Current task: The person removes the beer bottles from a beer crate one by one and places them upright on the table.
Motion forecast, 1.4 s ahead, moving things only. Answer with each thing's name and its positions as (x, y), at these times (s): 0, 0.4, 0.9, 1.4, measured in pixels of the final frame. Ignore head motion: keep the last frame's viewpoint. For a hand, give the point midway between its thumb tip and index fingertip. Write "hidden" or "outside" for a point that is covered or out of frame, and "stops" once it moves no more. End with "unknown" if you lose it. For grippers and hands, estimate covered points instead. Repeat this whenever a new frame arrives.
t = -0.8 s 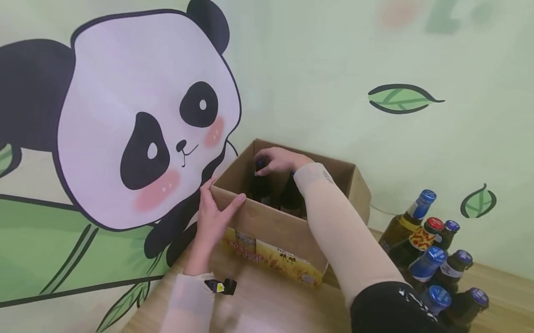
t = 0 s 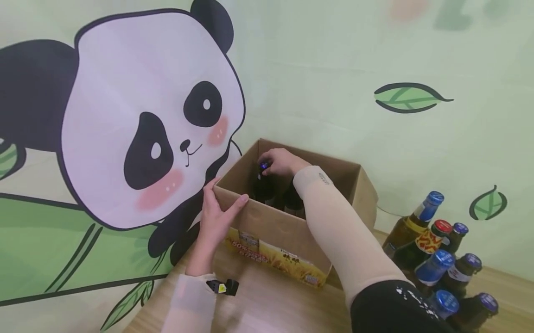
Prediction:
right hand: (258, 167) (256, 176) (255, 183) (255, 182)

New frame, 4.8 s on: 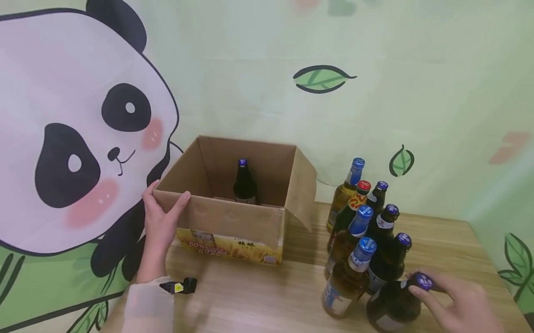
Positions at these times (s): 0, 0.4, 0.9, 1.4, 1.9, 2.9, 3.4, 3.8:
dark beer bottle with purple cap: (395, 303) (392, 302) (381, 300) (381, 300) (381, 300) (381, 302) (381, 302) hidden
right hand: (393, 272) (389, 267) (376, 265) (377, 262) (383, 266) (376, 222) (245, 189) (206, 156)

